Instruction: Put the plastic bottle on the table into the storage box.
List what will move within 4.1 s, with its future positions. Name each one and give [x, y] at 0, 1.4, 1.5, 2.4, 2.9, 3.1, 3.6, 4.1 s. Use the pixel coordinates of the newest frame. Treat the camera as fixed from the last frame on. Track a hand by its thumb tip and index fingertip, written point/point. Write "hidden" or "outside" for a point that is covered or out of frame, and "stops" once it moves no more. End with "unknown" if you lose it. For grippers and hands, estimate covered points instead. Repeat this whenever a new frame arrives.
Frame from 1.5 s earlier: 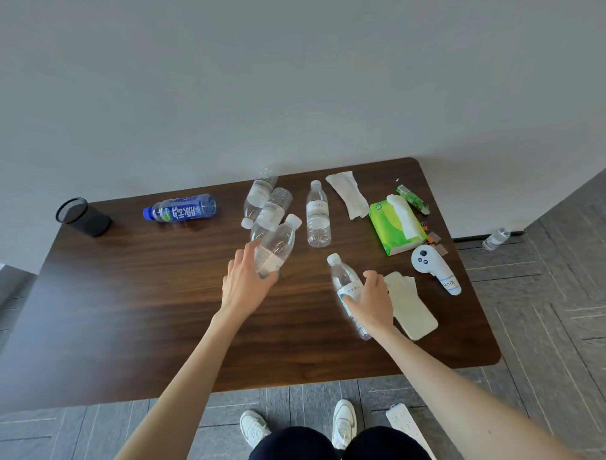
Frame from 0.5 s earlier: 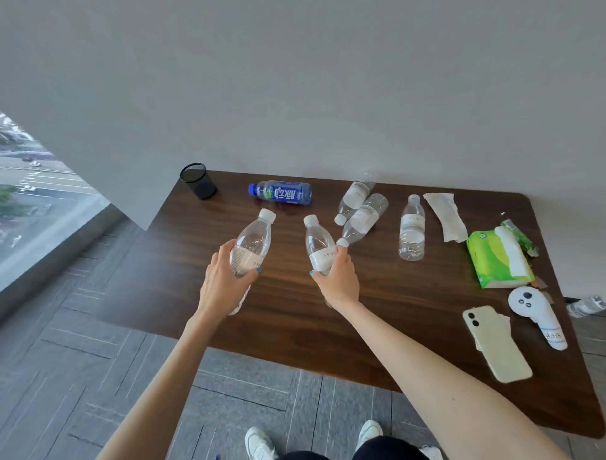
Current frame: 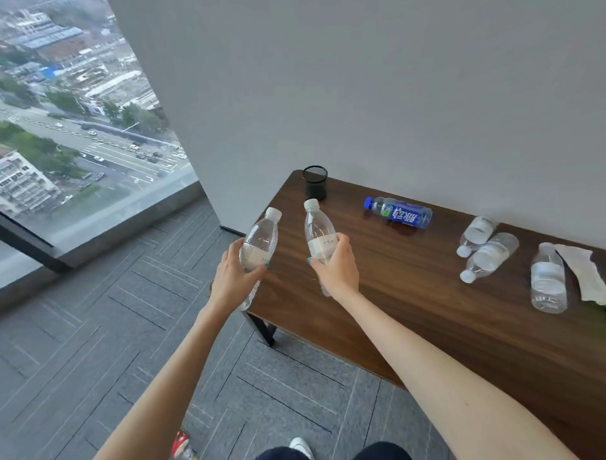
clear water bottle with white label: [257, 254] [194, 206] [198, 208] [210, 219] hidden hidden hidden hidden
clear water bottle with white label: [322, 246] [272, 246] [276, 250] [285, 272] [280, 273] [274, 263] [269, 266] [269, 266]
left hand: [267, 267]/[246, 240] [194, 206]/[188, 204] [197, 209]/[191, 208] [214, 203]/[216, 205] [202, 206]/[209, 209] [202, 206]/[209, 208] [208, 207]/[215, 208] [229, 206]/[237, 208]
right hand: [309, 258]/[333, 237] [218, 210]/[235, 205] [219, 210]/[236, 207] [228, 219]/[243, 218] [225, 217]/[244, 222] [223, 217]/[250, 205] [232, 218]/[244, 213] [258, 211]/[257, 210]

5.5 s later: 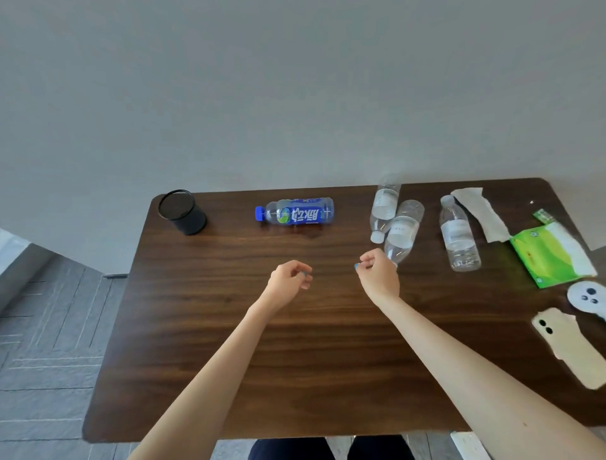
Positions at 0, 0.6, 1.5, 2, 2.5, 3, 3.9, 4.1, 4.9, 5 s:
clear water bottle with white label: [403, 231] [406, 228] [466, 189] [475, 191] [429, 192] [309, 261] outside outside [29, 298] [39, 297]
clear water bottle with white label: [384, 207] [384, 207] [391, 199] [382, 199] [355, 204] [237, 298] outside outside outside [5, 319]
left hand: [298, 276]/[310, 273] [328, 257]/[338, 253] [406, 206]/[388, 178] [399, 211]/[379, 188] [373, 216]/[351, 190] [262, 310]/[223, 293] outside outside outside outside
right hand: [360, 263]/[362, 259] [381, 238]/[412, 236] [448, 205]/[467, 192] [455, 209]/[472, 197] [417, 212]/[425, 196] [304, 288]/[313, 257] outside outside [17, 316]/[50, 294] [24, 314]/[61, 294]

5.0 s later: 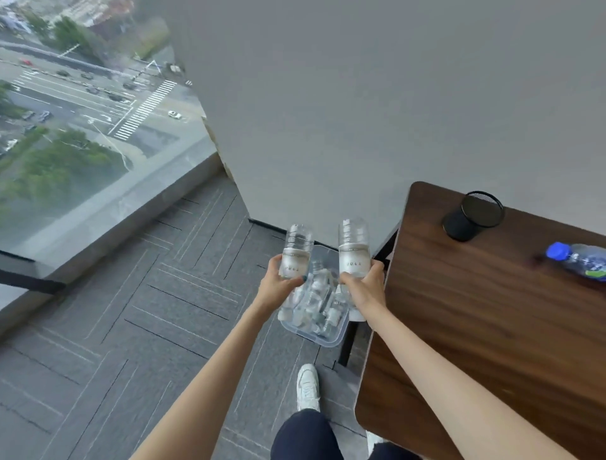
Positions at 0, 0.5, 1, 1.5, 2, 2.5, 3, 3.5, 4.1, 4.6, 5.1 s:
clear water bottle with white label: [355, 264] [362, 272] [354, 281] [334, 258] [328, 263] hidden hidden hidden hidden hidden hidden
clear water bottle with white label: [294, 266] [312, 267] [308, 267] [308, 267] [308, 267] hidden hidden hidden hidden hidden hidden
blue-label drink bottle: [585, 261] [585, 261] [585, 261] [585, 261] [585, 261] [585, 261] [585, 261] [585, 261] outside outside outside
left hand: [306, 281]/[288, 259] [323, 268]/[294, 251] [300, 258]/[296, 248] [292, 256]/[297, 251] [296, 260]/[304, 256] [341, 266]/[351, 263] [491, 307]/[497, 304] [594, 286]/outside outside outside outside
right hand: [339, 276]/[363, 265] [345, 282]/[368, 275] [337, 291]/[359, 287] [338, 273]/[372, 256] [343, 274]/[348, 266] [394, 279]/[386, 275] [539, 313]/[533, 311] outside outside outside outside

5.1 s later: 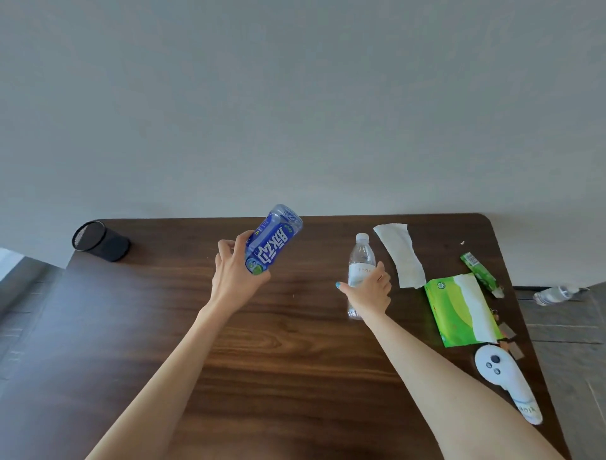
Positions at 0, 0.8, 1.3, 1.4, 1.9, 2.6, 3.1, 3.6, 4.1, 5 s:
blue-label drink bottle: [270, 243] [154, 282] [12, 359] outside outside [89, 314] [124, 320] [130, 313] stops
clear water bottle with white label: [361, 275] [211, 254] outside outside outside outside [7, 329] [21, 326] [2, 324] hidden
left hand: [268, 270]/[252, 232] [138, 322]/[93, 294] outside outside outside outside outside outside outside outside
right hand: [336, 281]/[378, 264] [197, 276]/[221, 243] outside outside outside outside outside/[18, 323] outside/[40, 318] outside/[16, 323] outside

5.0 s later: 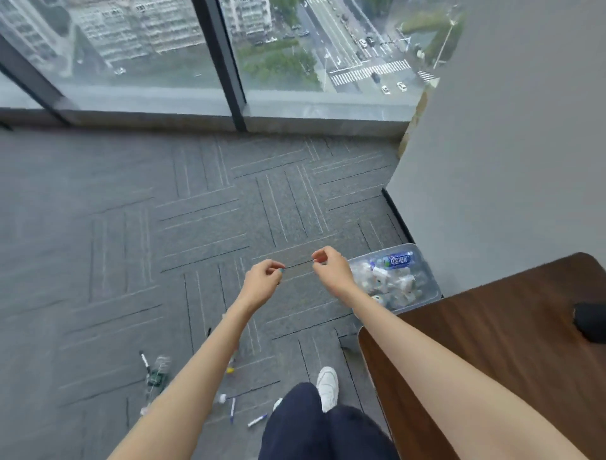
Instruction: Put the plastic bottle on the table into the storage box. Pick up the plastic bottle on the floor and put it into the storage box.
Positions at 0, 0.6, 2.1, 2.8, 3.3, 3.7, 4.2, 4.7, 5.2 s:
clear water bottle with white label: hidden [129, 419] [207, 356] [205, 342] [207, 346] [214, 335] [292, 263] [383, 251] [406, 286]
clear water bottle with white label: hidden [201, 396] [201, 396] [201, 396] [170, 390] [147, 375] [227, 271] [327, 216] [370, 236]
left hand: [276, 273]/[286, 270] [130, 441]/[141, 429] [177, 401]/[178, 394] [192, 402]/[203, 376] [176, 402]/[160, 392] [147, 401]/[135, 390] [225, 290]/[212, 279] [334, 212]/[324, 201] [381, 221]/[375, 210]
right hand: [317, 263]/[314, 259] [181, 396]/[178, 391] [206, 365]/[192, 360] [195, 358]/[201, 346] [187, 366]/[199, 353] [166, 365]/[193, 350] [251, 264]/[282, 261] [366, 214]/[394, 227] [416, 227]/[429, 247]

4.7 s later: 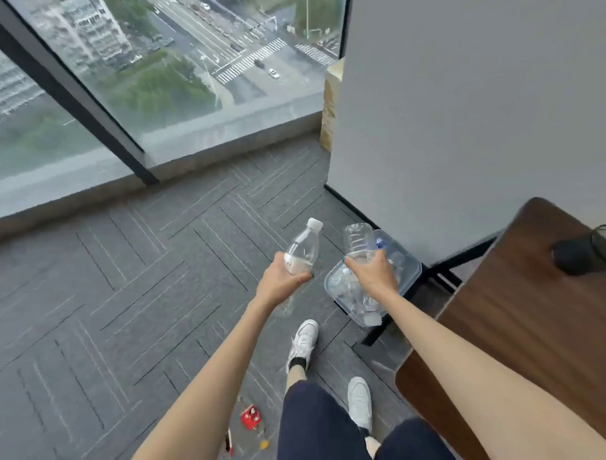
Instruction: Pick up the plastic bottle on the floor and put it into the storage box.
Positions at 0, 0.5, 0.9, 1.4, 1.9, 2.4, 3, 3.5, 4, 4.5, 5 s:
clear water bottle with white label: [364, 266] [395, 292] [398, 314] [391, 321] [395, 289] [397, 268] [397, 268] [397, 268] hidden hidden hidden
clear water bottle with white label: [298, 263] [342, 252] [368, 255] [374, 256] [378, 260] [378, 260] [378, 260] hidden hidden hidden hidden
left hand: [312, 273]/[295, 262] [354, 245]/[340, 233] [378, 247]/[368, 235] [383, 240]/[376, 226] [371, 243]/[370, 238] [368, 245]/[370, 245] [359, 253]/[365, 252] [304, 363]/[312, 349] outside outside outside
right hand: [345, 258]/[374, 253] [391, 239]/[410, 252] [400, 255]/[414, 269] [398, 261]/[409, 277] [404, 251]/[429, 272] [395, 260]/[401, 261] [389, 265]/[387, 258] [341, 338]/[334, 334] outside outside outside

